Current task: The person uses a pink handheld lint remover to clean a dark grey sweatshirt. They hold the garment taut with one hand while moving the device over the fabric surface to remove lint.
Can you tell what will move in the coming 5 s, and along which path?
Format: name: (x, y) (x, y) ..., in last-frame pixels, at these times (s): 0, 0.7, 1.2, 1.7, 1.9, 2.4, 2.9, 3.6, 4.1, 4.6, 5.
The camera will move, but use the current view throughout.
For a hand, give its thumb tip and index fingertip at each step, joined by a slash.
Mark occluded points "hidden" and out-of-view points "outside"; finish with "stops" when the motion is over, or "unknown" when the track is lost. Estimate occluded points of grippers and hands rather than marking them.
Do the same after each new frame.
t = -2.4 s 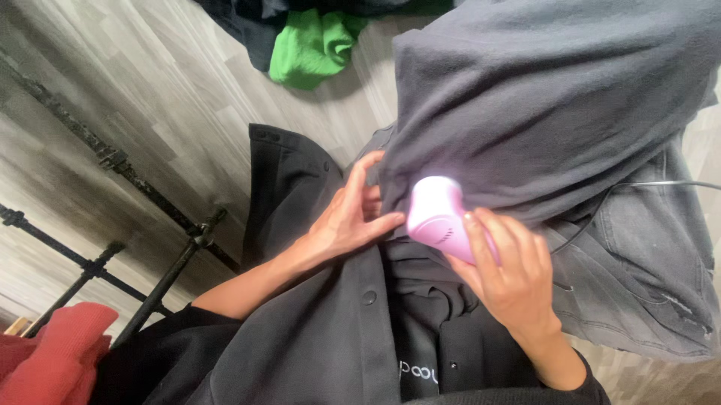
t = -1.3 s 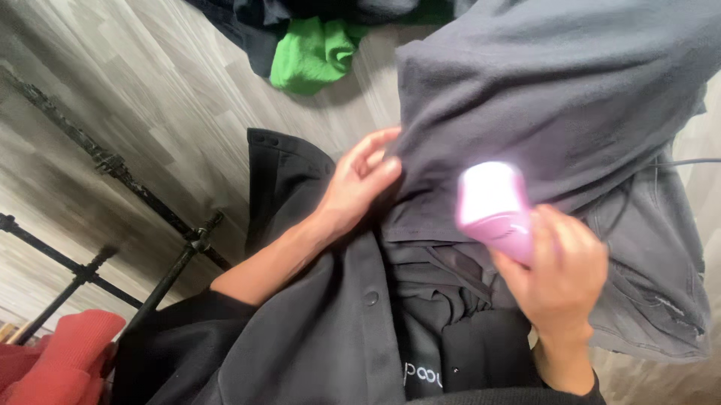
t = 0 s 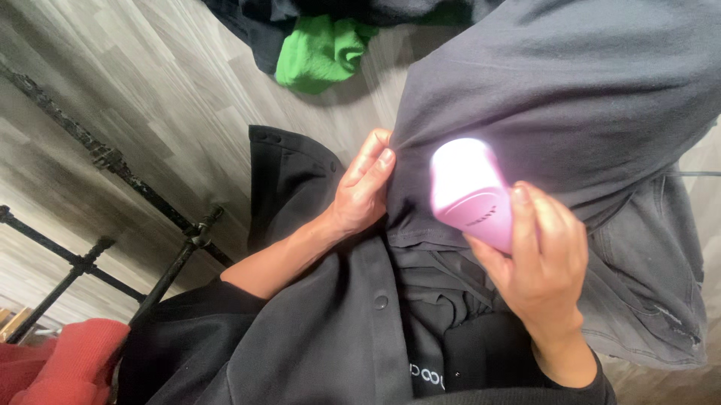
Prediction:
pink lint remover: (475, 200) (518, 195) (499, 195) (587, 208) (541, 216) (714, 173) (639, 197) outside outside (717, 178) (623, 208)
dark grey sweatshirt with green lettering: (552, 113) (543, 100) (564, 102) (559, 104) (559, 104) (560, 119) (563, 112) (548, 124) (529, 102) (564, 61) (572, 50)
left hand: (390, 155)/(399, 153) (390, 158)/(398, 156) (386, 155)/(389, 156) (385, 151)/(387, 155) (386, 150)/(388, 153) (385, 150)/(386, 153) (386, 148)/(387, 149) (385, 150)/(387, 146) (374, 143)/(371, 136) (412, 156)/(377, 93) (394, 97)/(366, 31)
right hand: (470, 233)/(521, 194) (503, 222)/(574, 189) (491, 223)/(547, 196) (559, 229)/(647, 218) (523, 233)/(588, 222) (654, 213)/outside (606, 224)/(717, 206) outside outside (671, 227)/outside (620, 236)/(654, 196)

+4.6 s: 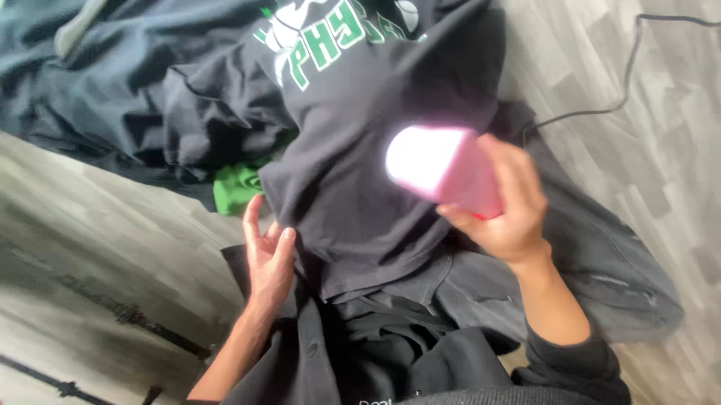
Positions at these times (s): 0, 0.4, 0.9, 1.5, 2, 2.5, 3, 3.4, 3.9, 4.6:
pink lint remover: (448, 169) (393, 214) (419, 170) (438, 153) (424, 164) (414, 204) (428, 142) (430, 174) (464, 182) (489, 123)
dark grey sweatshirt with green lettering: (366, 129) (376, 119) (376, 106) (386, 92) (390, 97) (385, 107) (365, 95) (370, 102) (467, 88) (399, 96)
left hand: (290, 230)/(260, 198) (263, 198)/(230, 168) (263, 198)/(233, 172) (390, 255)/(415, 235) (399, 275)/(426, 259) (409, 278)/(424, 260) (397, 262)/(394, 272) (400, 266)/(397, 265) (442, 204)/(465, 160) (415, 293)/(423, 250)
right hand: (445, 211)/(488, 146) (409, 232)/(407, 198) (424, 200)/(443, 148) (436, 187)/(466, 127) (425, 194)/(455, 134) (429, 219)/(427, 179) (426, 172)/(460, 112) (431, 199)/(457, 145) (439, 200)/(486, 135) (483, 157)/(518, 97)

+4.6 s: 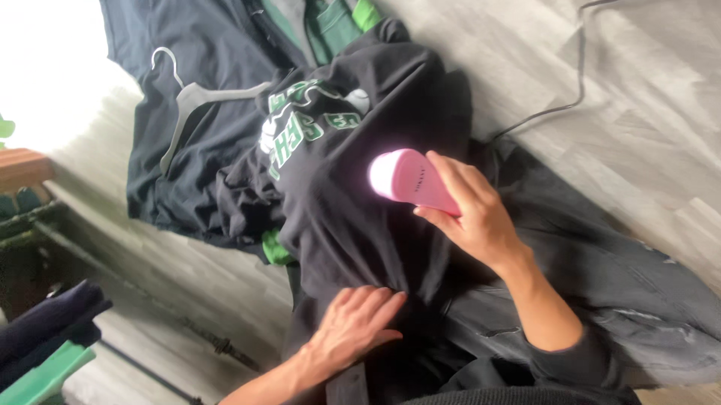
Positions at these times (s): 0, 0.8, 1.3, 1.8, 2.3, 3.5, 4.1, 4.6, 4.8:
pink lint remover: (412, 181) (367, 256) (362, 263) (345, 325) (353, 292) (349, 273) (349, 282) (345, 301) (342, 321)
dark grey sweatshirt with green lettering: (355, 163) (360, 170) (346, 166) (344, 191) (342, 196) (347, 182) (354, 195) (359, 187) (362, 189)
left hand: (401, 336)/(401, 294) (289, 246)/(300, 237) (274, 272)/(275, 264) (309, 286)/(310, 282) (316, 297)/(309, 270) (312, 289)/(291, 254) (312, 293)/(287, 264) (332, 328)/(300, 272) (320, 330)/(300, 278)
right hand: (417, 211)/(433, 155) (384, 274)/(373, 224) (373, 276)/(369, 245) (364, 331)/(344, 319) (368, 304)/(369, 286) (363, 288)/(363, 259) (360, 303)/(363, 271) (354, 320)/(357, 291) (353, 336)/(349, 313)

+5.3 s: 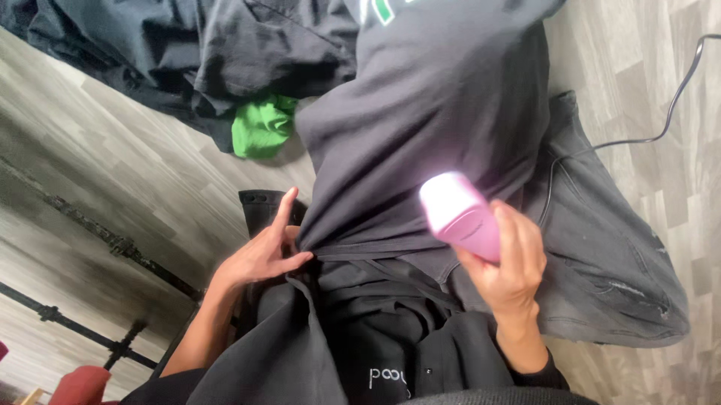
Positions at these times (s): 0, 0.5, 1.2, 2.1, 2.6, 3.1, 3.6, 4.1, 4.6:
pink lint remover: (463, 218) (498, 215) (474, 250) (440, 259) (390, 259) (354, 256) (327, 254) (393, 259) (401, 255)
dark grey sweatshirt with green lettering: (428, 101) (444, 104) (445, 116) (429, 134) (423, 136) (411, 140) (403, 139) (415, 133) (422, 143)
left hand: (307, 257)/(290, 189) (435, 243)/(447, 230) (312, 173)/(266, 142) (323, 253)/(319, 214) (320, 258)/(324, 232) (301, 230)/(295, 236) (310, 263)/(311, 209) (306, 267)/(312, 214) (309, 273)/(315, 215)
right hand: (454, 237)/(498, 208) (489, 239)/(534, 205) (470, 267)/(501, 238) (428, 281)/(472, 255) (385, 280)/(416, 252) (360, 273)/(372, 243) (335, 275)/(345, 237) (396, 276)/(415, 252) (404, 271)/(424, 251)

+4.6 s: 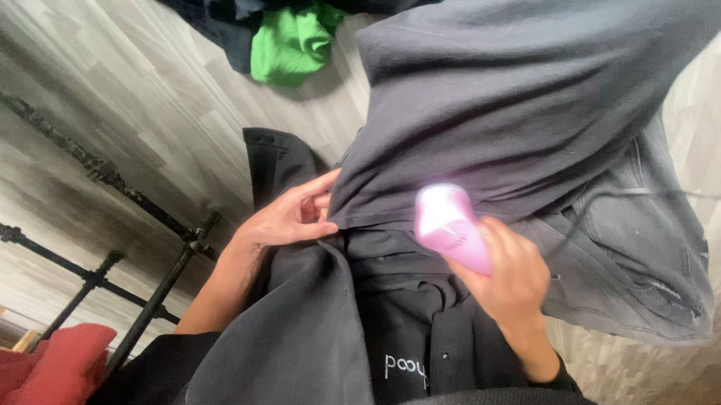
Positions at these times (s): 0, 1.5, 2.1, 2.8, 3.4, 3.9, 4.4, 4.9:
pink lint remover: (452, 228) (464, 220) (473, 218) (385, 208) (464, 219) (384, 205) (455, 219) (391, 212)
dark grey sweatshirt with green lettering: (513, 101) (505, 91) (508, 84) (513, 89) (500, 84) (516, 86) (509, 81) (530, 84)
left hand: (338, 233)/(352, 168) (340, 157)/(336, 157) (332, 156)/(332, 158) (325, 159)/(337, 158) (326, 162)/(333, 160) (326, 162)/(333, 161) (342, 172)/(342, 154) (351, 208)/(357, 158)
right hand: (449, 245)/(483, 228) (461, 236)/(500, 228) (468, 246)/(510, 229) (399, 228)/(405, 199) (466, 246)/(503, 225) (396, 230)/(410, 198) (457, 248)/(493, 220) (403, 235)/(413, 206)

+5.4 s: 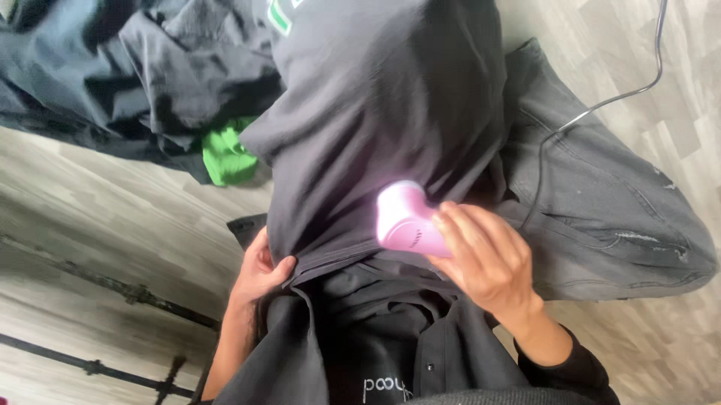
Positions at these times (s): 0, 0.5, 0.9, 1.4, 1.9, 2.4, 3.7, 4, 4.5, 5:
pink lint remover: (411, 225) (360, 243) (439, 202) (380, 244) (423, 224) (360, 243) (338, 248) (343, 248) (298, 237) (320, 236)
dark grey sweatshirt with green lettering: (383, 107) (366, 103) (367, 100) (360, 105) (384, 107) (398, 109) (369, 105) (361, 113) (354, 112) (354, 113)
left hand: (294, 258)/(282, 217) (289, 255)/(277, 214) (290, 254)/(278, 212) (289, 255)/(274, 214) (289, 268)/(267, 210) (295, 268)/(276, 211) (258, 208)/(270, 207) (256, 210)/(267, 209) (259, 214)/(269, 212) (270, 224)/(287, 200)
right hand: (425, 247)/(436, 214) (382, 253)/(373, 239) (443, 228)/(467, 187) (398, 262)/(392, 238) (430, 246)/(447, 213) (379, 259)/(375, 236) (355, 264)/(356, 239) (356, 263)/(361, 238) (316, 253)/(314, 223) (338, 252)/(336, 224)

